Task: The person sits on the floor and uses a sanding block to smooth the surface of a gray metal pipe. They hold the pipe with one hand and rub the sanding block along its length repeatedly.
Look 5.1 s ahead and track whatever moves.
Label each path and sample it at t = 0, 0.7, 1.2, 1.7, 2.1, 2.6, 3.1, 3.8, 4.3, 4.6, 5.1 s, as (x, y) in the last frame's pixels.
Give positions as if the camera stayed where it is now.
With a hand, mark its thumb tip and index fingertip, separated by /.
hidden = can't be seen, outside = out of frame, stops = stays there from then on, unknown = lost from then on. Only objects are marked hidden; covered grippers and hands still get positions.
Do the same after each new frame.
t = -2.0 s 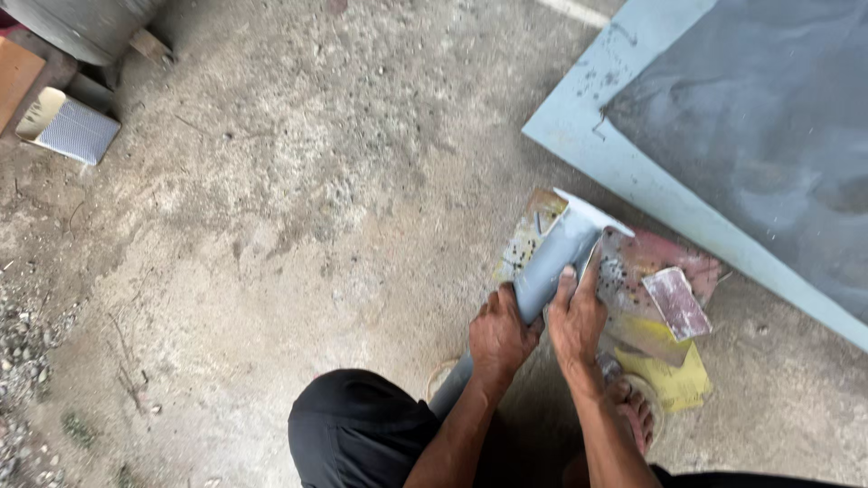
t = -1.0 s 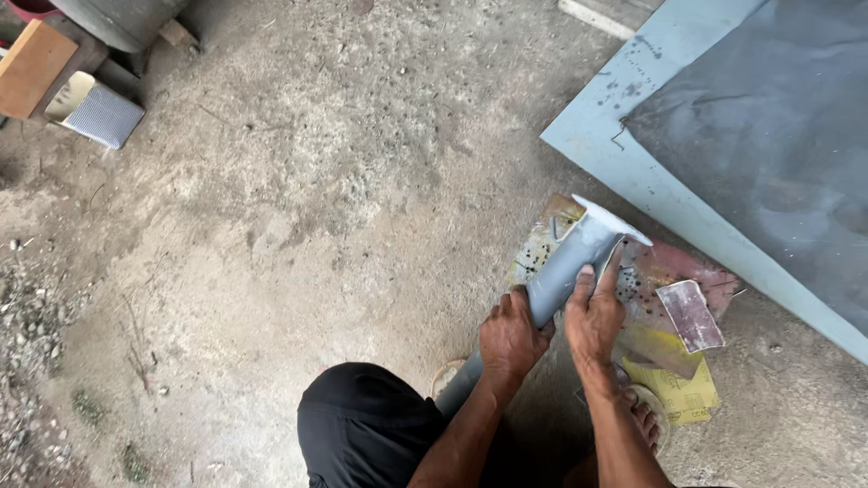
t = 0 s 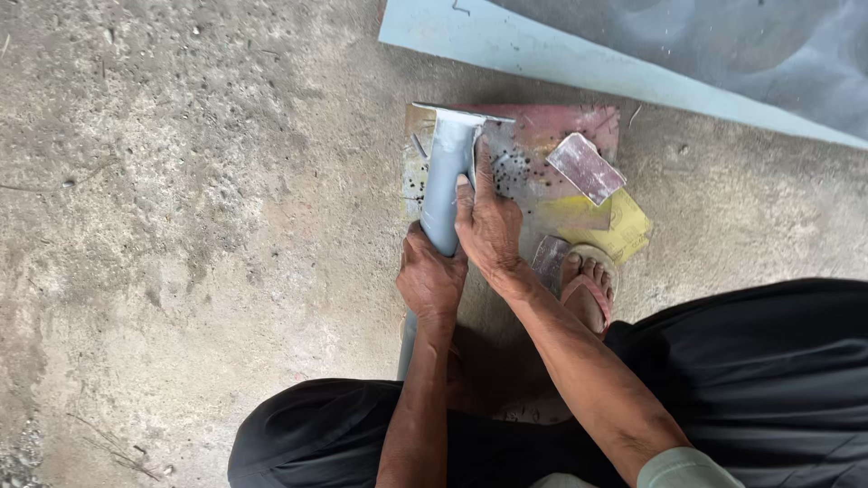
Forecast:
folded dark gray sandpaper: (475, 160) (469, 166) (470, 181) (474, 159) (468, 161) (477, 162) (471, 168) (467, 161) (487, 205) (507, 191) (510, 227)
left hand: (462, 238)/(417, 223) (456, 243)/(415, 227) (460, 237)/(418, 228) (460, 239)/(415, 228) (459, 238)/(420, 226) (461, 236)/(418, 224) (458, 235)/(419, 225) (459, 236)/(415, 226) (456, 232)/(416, 219) (458, 228)/(418, 213) (486, 248)/(484, 208)
right hand: (462, 192)/(487, 154) (457, 196)/(480, 157) (462, 184)/(483, 148) (461, 188)/(483, 150) (459, 182)/(491, 149) (465, 179)/(491, 146) (460, 191)/(488, 149) (455, 188)/(476, 143) (475, 223)/(495, 195) (497, 210)/(503, 189) (549, 181)/(510, 212)

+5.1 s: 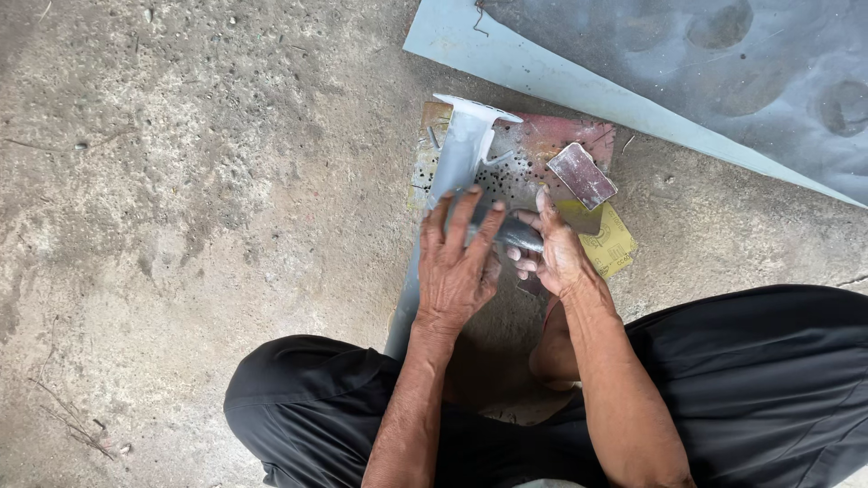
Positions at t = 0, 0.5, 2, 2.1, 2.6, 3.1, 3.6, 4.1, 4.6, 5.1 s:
gray metal pipe with flange: (434, 207) (434, 207) (434, 207) (434, 207) (434, 207) (434, 207) (434, 207) (434, 207) (431, 232) (430, 237)
folded dark gray sandpaper: (510, 230) (510, 214) (488, 223) (491, 225) (500, 237) (490, 245) (481, 244) (496, 228) (463, 188) (463, 188)
left hand: (485, 248)/(489, 206) (517, 246)/(490, 211) (479, 226)/(472, 245) (478, 227)/(472, 244) (475, 218)/(480, 211) (475, 223)/(476, 225) (463, 224)/(465, 222) (444, 218)/(433, 209) (458, 250)/(419, 222) (456, 252)/(416, 232)
right hand: (550, 192)/(510, 220) (510, 219)/(504, 208) (486, 238)/(494, 219) (491, 252)/(497, 215) (510, 231)/(485, 223) (487, 249)/(479, 238) (478, 247)/(468, 240) (491, 230)/(487, 213) (457, 203)/(476, 167) (453, 207)/(480, 179)

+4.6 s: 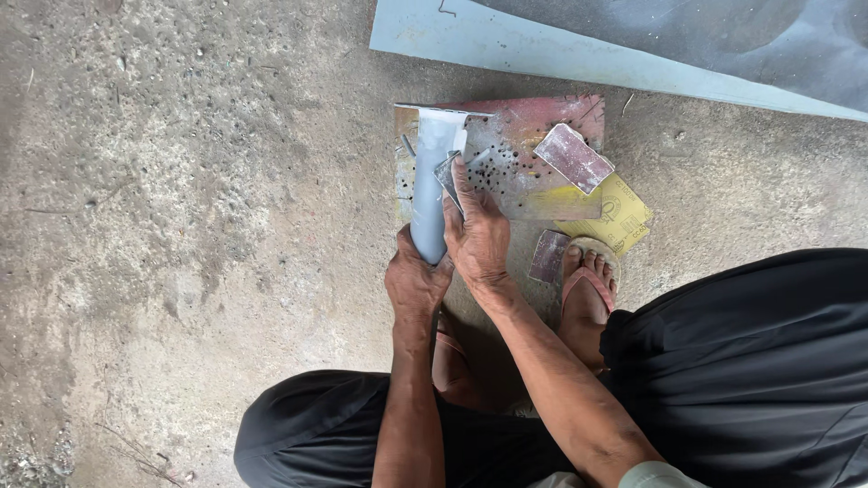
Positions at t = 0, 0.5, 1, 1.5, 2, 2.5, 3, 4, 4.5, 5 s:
gray metal pipe with flange: (427, 233) (426, 240) (426, 242) (427, 207) (427, 207) (427, 207) (427, 207) (425, 223) stops
folded dark gray sandpaper: (450, 184) (450, 184) (453, 189) (466, 232) (451, 222) (457, 235) (461, 235) (462, 188) stops
left hand: (458, 247)/(414, 225) (456, 250)/(413, 236) (454, 250)/(413, 235) (416, 227)/(429, 214) (429, 233)/(414, 217) (448, 240)/(430, 217) (435, 231)/(434, 223) (431, 226)/(401, 225) (433, 230)/(407, 234) (431, 229)/(409, 240)
right hand: (447, 200)/(459, 161) (443, 206)/(466, 172) (449, 204)/(465, 168) (457, 238)/(453, 222) (454, 247)/(450, 222) (468, 244)/(475, 242) (461, 242)/(454, 233) (453, 201)/(464, 173) (447, 202)/(456, 173) (452, 192)/(460, 167)

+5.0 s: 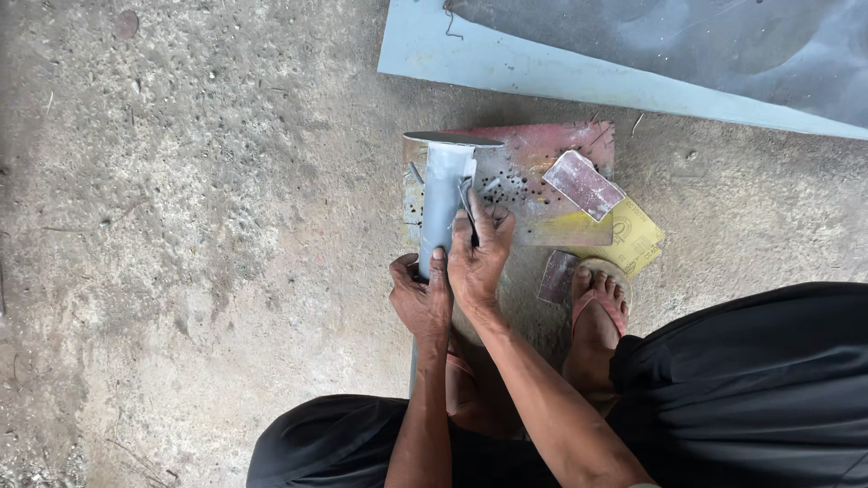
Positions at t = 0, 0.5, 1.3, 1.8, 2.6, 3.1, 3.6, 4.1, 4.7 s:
folded dark gray sandpaper: (467, 207) (473, 184) (477, 198) (492, 170) (491, 183) (494, 178) (486, 179) (489, 179) (473, 182)
left hand: (439, 251)/(417, 261) (441, 250)/(419, 259) (446, 245)/(420, 255) (451, 242)/(423, 253) (452, 239)/(424, 251) (455, 239)/(426, 251) (454, 237)/(426, 250) (452, 242)/(426, 252) (446, 247)/(423, 259)
right hand: (460, 215)/(469, 190) (456, 204)/(470, 179) (462, 199)/(477, 173) (480, 194)/(489, 173) (475, 192)/(489, 164) (482, 193)/(492, 166) (474, 189)/(484, 164) (471, 186)/(481, 159) (464, 198)/(477, 171)

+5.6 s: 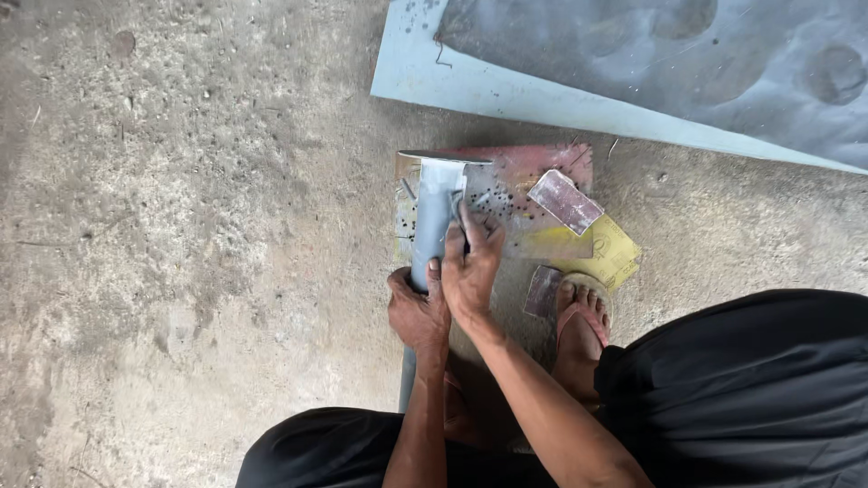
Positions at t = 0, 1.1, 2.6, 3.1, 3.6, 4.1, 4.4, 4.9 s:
folded dark gray sandpaper: (460, 220) (468, 196) (468, 210) (469, 193) (459, 234) (452, 237) (462, 222) (458, 216)
right hand: (455, 221)/(460, 199) (455, 213)/(465, 189) (456, 206)/(466, 180) (454, 202)/(467, 175) (466, 243)/(475, 218) (435, 267)/(465, 215) (457, 242)/(476, 196) (454, 233)/(468, 196)

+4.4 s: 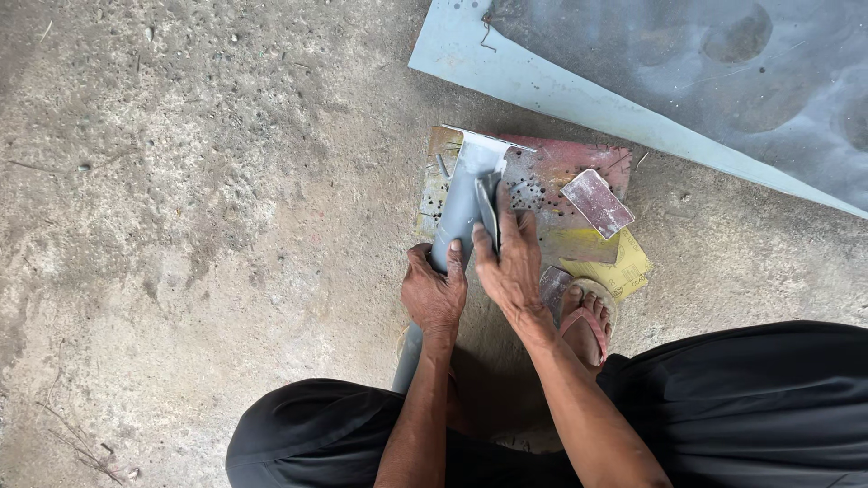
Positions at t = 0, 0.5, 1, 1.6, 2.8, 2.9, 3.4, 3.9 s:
gray metal pipe with flange: (449, 244) (449, 244) (453, 239) (454, 233) (453, 227) (453, 229) (453, 233) (449, 240)
folded dark gray sandpaper: (487, 209) (483, 203) (491, 197) (508, 176) (508, 193) (503, 187) (505, 167) (490, 186)
right hand: (478, 229)/(506, 185) (476, 219)/(497, 184) (473, 216)/(495, 177) (489, 194)/(496, 191) (497, 212)/(508, 192) (491, 205)/(498, 183) (486, 186)/(500, 176) (479, 216)/(503, 167)

